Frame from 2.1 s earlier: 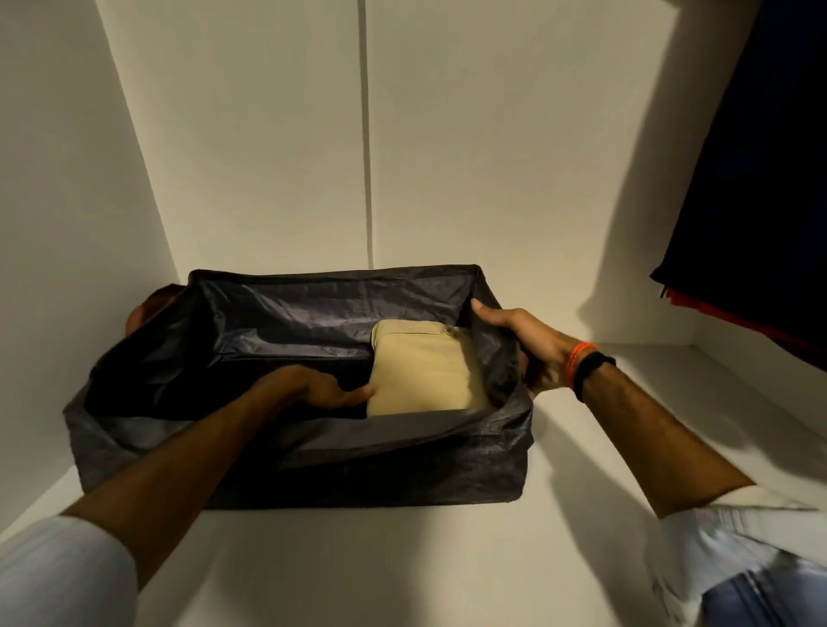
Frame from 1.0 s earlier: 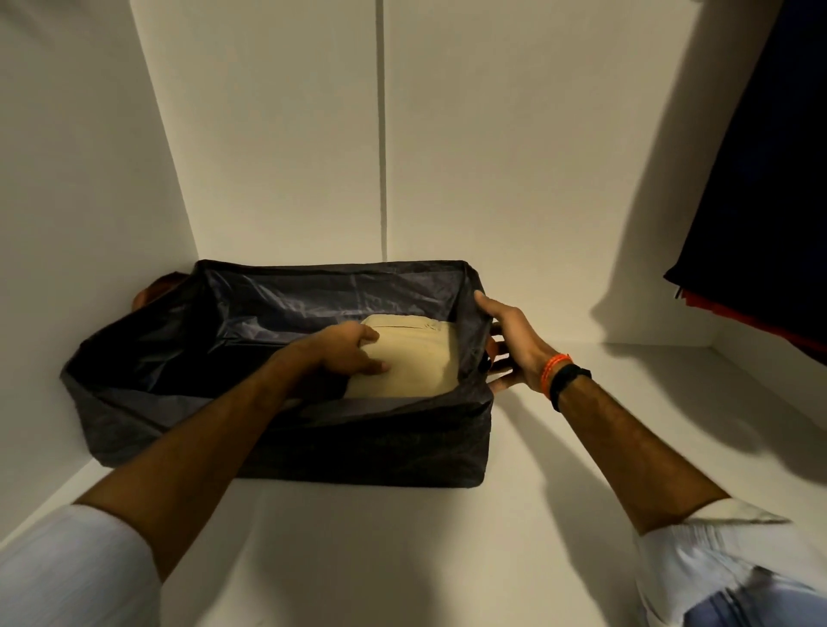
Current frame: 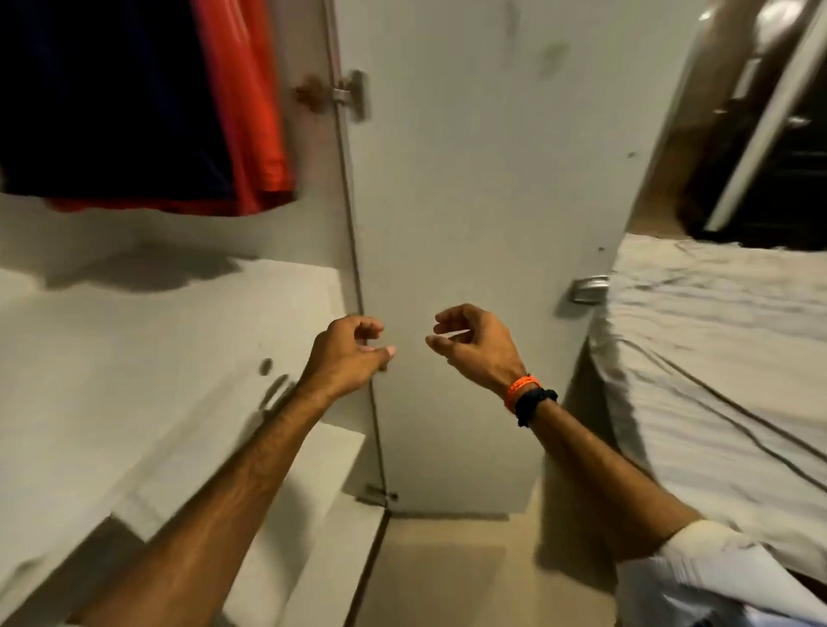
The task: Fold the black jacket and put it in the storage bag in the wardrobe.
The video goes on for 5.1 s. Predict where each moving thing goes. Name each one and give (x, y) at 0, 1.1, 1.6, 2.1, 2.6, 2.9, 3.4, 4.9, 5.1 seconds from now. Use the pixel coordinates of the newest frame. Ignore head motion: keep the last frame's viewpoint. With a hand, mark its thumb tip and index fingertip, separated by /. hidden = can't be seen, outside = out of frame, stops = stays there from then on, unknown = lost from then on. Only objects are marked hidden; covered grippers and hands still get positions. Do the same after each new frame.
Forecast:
left hand: (397, 350)/(384, 328) outside outside outside outside outside outside outside outside
right hand: (428, 336)/(437, 320) outside outside outside outside outside outside outside outside

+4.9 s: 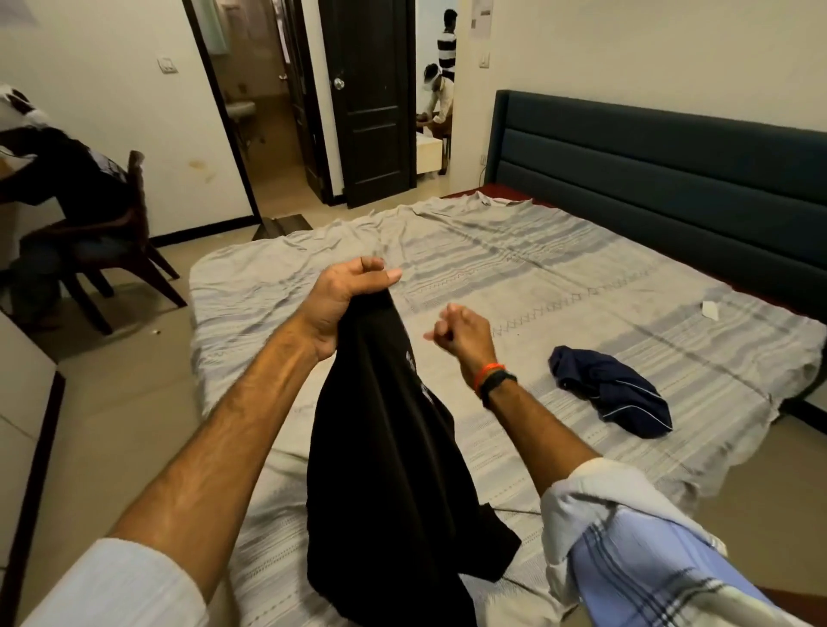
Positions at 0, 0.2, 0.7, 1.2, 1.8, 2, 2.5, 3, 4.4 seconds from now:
black jacket: (388, 472) (396, 473) (397, 454) (403, 439) (402, 411) (398, 422) (428, 409) (420, 410) (429, 403)
left hand: (404, 286)/(391, 269) (398, 301)/(385, 275) (365, 335)/(353, 304) (400, 304)/(392, 299) (382, 228)/(389, 226) (359, 235)/(370, 238) (367, 352)/(356, 291) (393, 271)/(387, 297) (378, 250)/(395, 270)
right hand: (445, 308)/(437, 321) (418, 330)/(403, 315) (459, 319)/(437, 306) (420, 281)/(419, 258) (429, 375)/(422, 373) (416, 351)/(427, 371) (463, 284)/(448, 268) (431, 267)/(445, 269) (431, 335)/(422, 286)

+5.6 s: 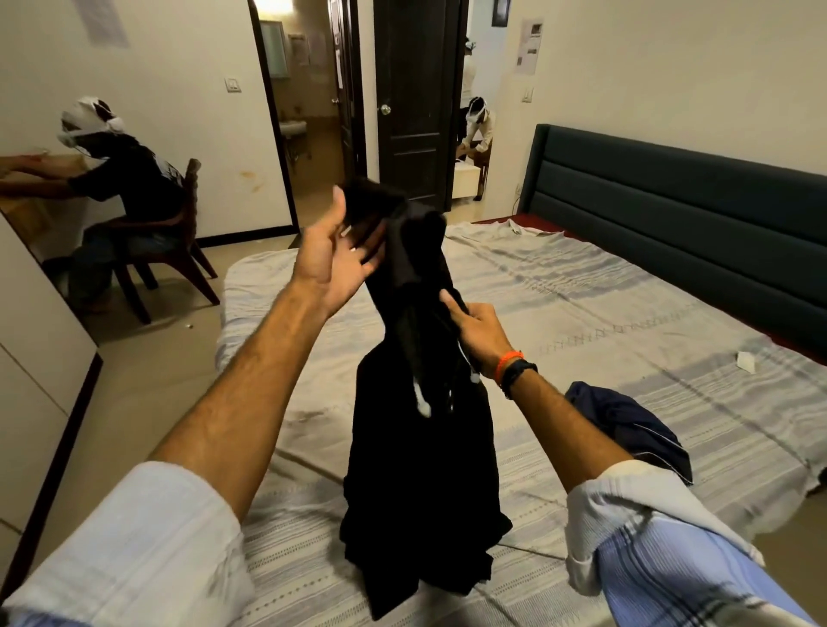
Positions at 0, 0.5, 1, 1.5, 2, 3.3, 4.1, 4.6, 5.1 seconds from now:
black jacket: (421, 420) (427, 461) (409, 435) (404, 414) (394, 397) (422, 366) (474, 394) (483, 391) (459, 384)
left hand: (347, 197)/(368, 202) (405, 408)/(395, 400) (400, 299)/(405, 306) (364, 312)/(347, 300) (312, 249)/(304, 240) (297, 239)/(304, 229) (376, 226)/(385, 224) (392, 227)/(402, 223) (365, 213)/(379, 208)
right hand: (441, 294)/(471, 325) (460, 280)/(458, 314) (449, 394)/(440, 353) (453, 300)/(458, 282) (452, 310)/(461, 283) (546, 241)/(549, 235) (638, 264)/(634, 249) (666, 279)/(661, 265) (659, 277)/(656, 250)

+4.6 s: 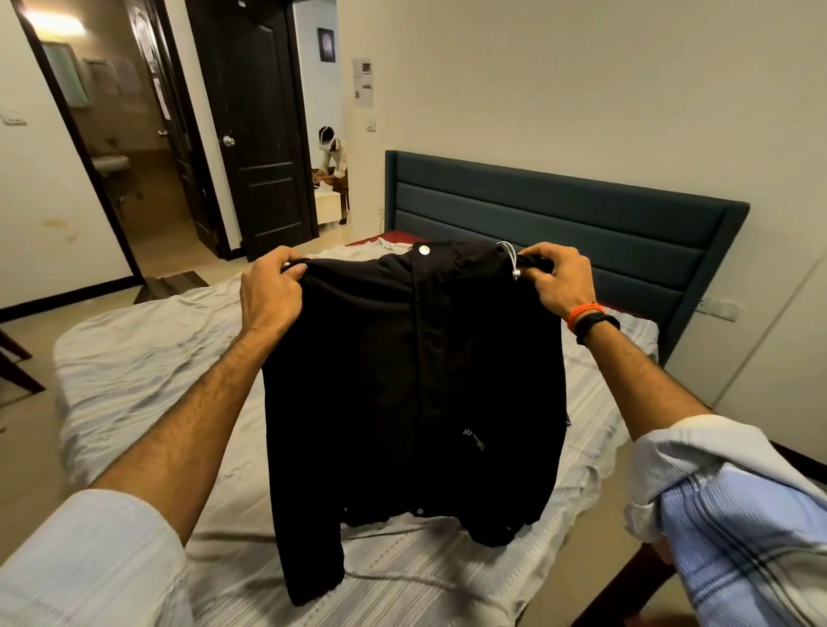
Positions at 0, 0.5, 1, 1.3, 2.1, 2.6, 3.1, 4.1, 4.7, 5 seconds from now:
black jacket: (416, 388) (398, 386) (394, 463) (398, 496) (398, 460) (398, 460) (397, 458) (398, 485) (396, 475) (398, 490)
left hand: (297, 259)/(305, 254) (270, 249)/(282, 243) (302, 360)/(307, 360) (324, 433)/(327, 430) (360, 416)/(347, 403) (371, 462)/(356, 457) (355, 567)/(329, 557) (341, 560)/(334, 569) (336, 570)/(330, 569) (334, 626)/outside
right hand: (525, 268)/(520, 257) (523, 266)/(517, 247) (467, 361)/(468, 354) (459, 427)/(459, 421) (426, 410)/(430, 394) (427, 453)/(431, 441) (448, 563)/(458, 549) (489, 582)/(514, 588) (496, 579)/(498, 574) (514, 622)/(521, 614)

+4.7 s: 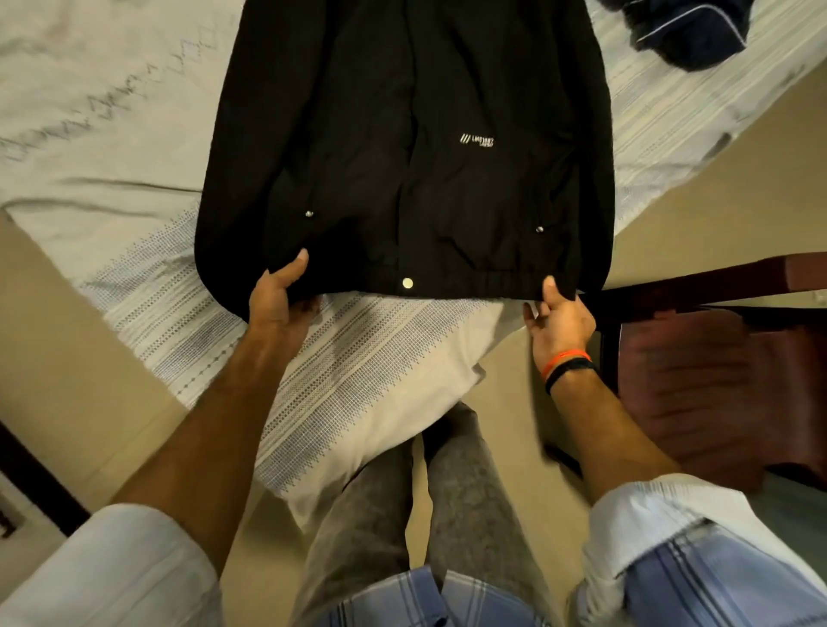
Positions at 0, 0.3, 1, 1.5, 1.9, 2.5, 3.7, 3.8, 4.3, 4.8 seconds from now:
black jacket: (408, 116) (412, 142) (405, 167) (402, 160) stops
left hand: (313, 258)/(307, 251) (318, 319)/(288, 333) (299, 376)/(268, 370) (350, 357)/(311, 322) (366, 272)/(343, 247) (382, 332)/(327, 240) (442, 159)/(419, 97) (440, 147)/(422, 57) (441, 153)/(430, 54) (360, 78)/(339, 25)
right hand: (541, 281)/(544, 276) (549, 328)/(562, 322) (542, 364)/(556, 367) (477, 350)/(501, 324) (459, 283)/(479, 254) (430, 290)/(491, 232) (477, 102)/(499, 78) (454, 98)/(466, 65) (475, 36)/(509, 4) (373, 91)/(378, 53)

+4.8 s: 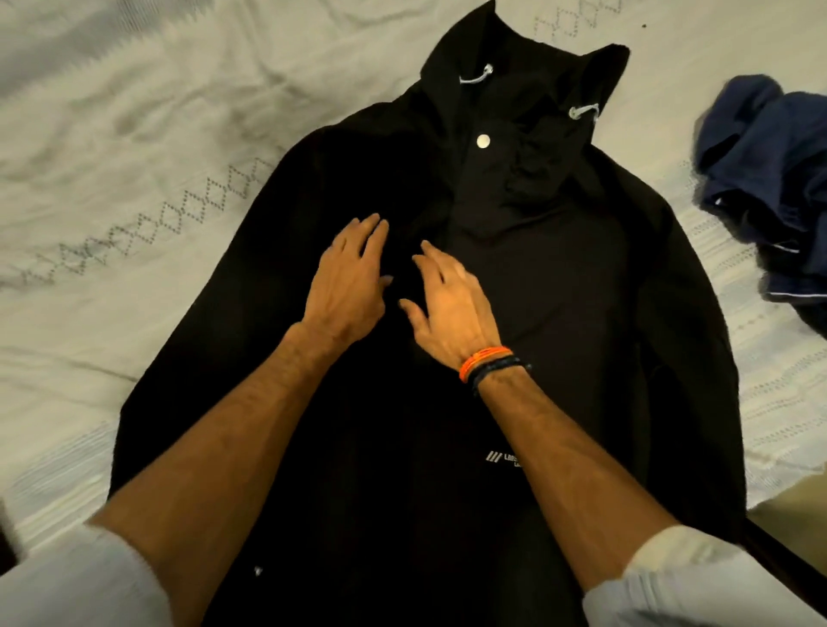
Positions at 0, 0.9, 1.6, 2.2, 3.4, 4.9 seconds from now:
black jacket: (439, 375) (439, 375) (439, 375) (439, 375) (444, 455) (459, 485)
left hand: (392, 280)/(378, 215) (369, 383)/(350, 315) outside/(418, 612) outside outside outside
right hand: (404, 304)/(421, 253) (403, 391)/(427, 330) outside outside outside outside

